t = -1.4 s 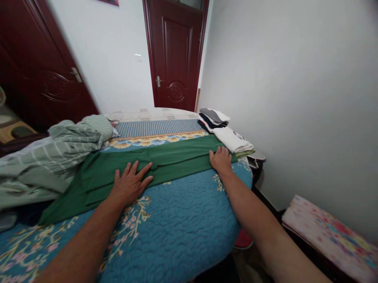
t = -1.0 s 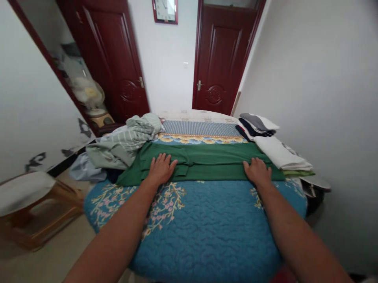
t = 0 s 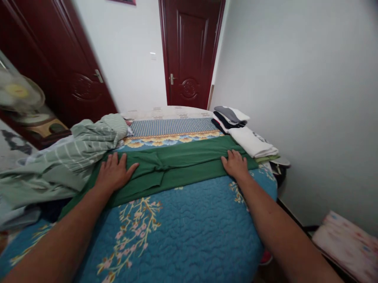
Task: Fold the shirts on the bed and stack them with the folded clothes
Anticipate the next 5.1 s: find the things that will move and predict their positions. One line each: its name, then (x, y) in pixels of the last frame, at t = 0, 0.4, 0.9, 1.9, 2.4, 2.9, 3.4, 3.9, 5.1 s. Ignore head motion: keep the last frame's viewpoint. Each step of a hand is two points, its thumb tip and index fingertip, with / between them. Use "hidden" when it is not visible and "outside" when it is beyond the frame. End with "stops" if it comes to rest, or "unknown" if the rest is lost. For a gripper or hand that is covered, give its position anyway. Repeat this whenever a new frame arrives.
green T-shirt: (168, 166) (168, 166) (169, 166) (161, 169) (158, 170) (151, 171) (149, 171) (149, 171) (143, 172)
left hand: (136, 165)/(124, 155) (128, 181)/(127, 168) (148, 170)/(146, 167) (145, 171)/(146, 168) (145, 171)/(146, 168) (144, 172)/(146, 169) (144, 172)/(147, 169) (145, 172)/(148, 166) (191, 183)/(190, 183)
right hand: (223, 157)/(229, 152) (233, 157)/(236, 156) (250, 159)/(255, 162) unknown

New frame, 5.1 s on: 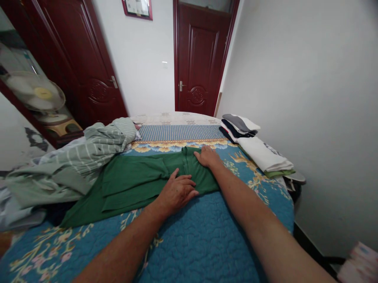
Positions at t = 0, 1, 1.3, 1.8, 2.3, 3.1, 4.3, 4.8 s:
left hand: (197, 194)/(197, 195) (195, 193)/(193, 174) (195, 193)/(193, 174) (195, 194)/(191, 173) (194, 194)/(193, 172) (194, 194)/(195, 179) (132, 175)/(136, 175) (131, 174)/(135, 174)
right hand: (195, 152)/(202, 148) (209, 171)/(215, 161) (217, 188)/(222, 174) (196, 156)/(192, 148) (183, 158)/(183, 152) (195, 169)/(197, 161) unknown

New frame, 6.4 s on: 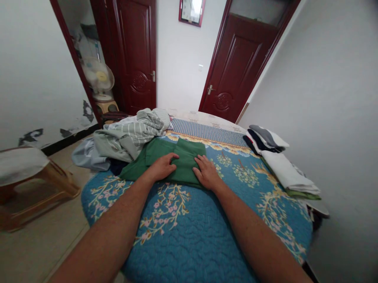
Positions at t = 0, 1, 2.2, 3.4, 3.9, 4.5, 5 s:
green T-shirt: (169, 160) (169, 161) (169, 161) (169, 161) (188, 164) (206, 167) (204, 166)
left hand: (173, 166)/(179, 158) (178, 160)/(179, 153) (184, 164)/(183, 154) (197, 183)/(197, 182) (198, 179)/(194, 180) (208, 184)/(209, 179) (215, 184)/(210, 168)
right hand: (195, 169)/(194, 159) (192, 171)/(193, 159) (198, 157)/(200, 152) (212, 172)/(211, 172) unknown

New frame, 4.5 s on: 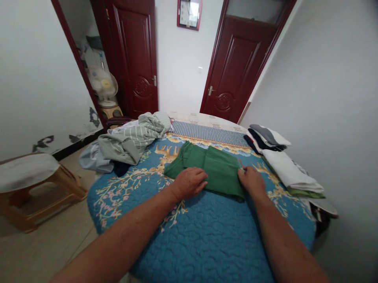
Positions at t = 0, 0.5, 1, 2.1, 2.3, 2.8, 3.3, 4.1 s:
left hand: (207, 183)/(208, 178) (214, 184)/(209, 168) (213, 184)/(207, 168) (215, 170)/(214, 161) (222, 164)/(218, 155) (217, 156)/(209, 148) (208, 156)/(201, 148) (212, 178)/(208, 163)
right hand: (239, 168)/(240, 169) (208, 160)/(207, 154) (203, 151)/(205, 148) (223, 173)/(227, 166) stops

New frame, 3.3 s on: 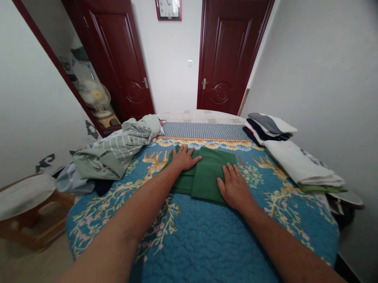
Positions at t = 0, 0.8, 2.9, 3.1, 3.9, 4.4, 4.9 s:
green T-shirt: (198, 172) (198, 172) (212, 174) (199, 176) (185, 171) (180, 171) (180, 172)
left hand: (201, 157)/(194, 148) (206, 184)/(202, 166) (184, 170)/(188, 163) (184, 164)/(193, 161) (173, 171)/(175, 161) (164, 194)/(178, 166) (167, 189)/(175, 182)
right hand: (218, 179)/(222, 166) (219, 178)/(223, 166) (241, 153)/(238, 151) (214, 143)/(215, 145) (196, 174)/(198, 162) (186, 193)/(187, 181) (194, 177)/(194, 163)

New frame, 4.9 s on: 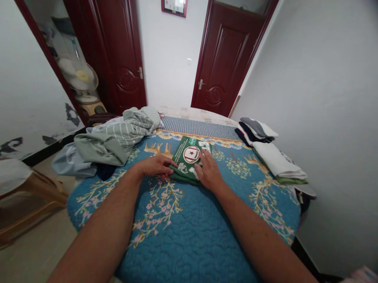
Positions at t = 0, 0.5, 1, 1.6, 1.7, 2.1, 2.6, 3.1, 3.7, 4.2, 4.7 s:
green T-shirt: (191, 159) (193, 157) (193, 157) (193, 157) (193, 157) (191, 157) (191, 146) (190, 161) stops
left hand: (173, 175)/(178, 171) (190, 167)/(192, 156) (191, 168)/(190, 154) (199, 189)/(200, 164) (199, 187)/(202, 165) (193, 175)/(200, 166) (178, 149)/(180, 145) (173, 157)/(172, 151) (173, 179)/(176, 164) (163, 171)/(163, 168) (174, 166)/(173, 160)
right hand: (196, 166)/(196, 155) (193, 167)/(195, 157) (191, 150)/(196, 146) (207, 147)/(206, 145) (207, 147)/(206, 146) (211, 150)/(205, 146) (208, 146)/(206, 141) (208, 151)/(209, 154) (212, 166)/(210, 159) (214, 171)/(209, 169) (206, 164)/(208, 164)

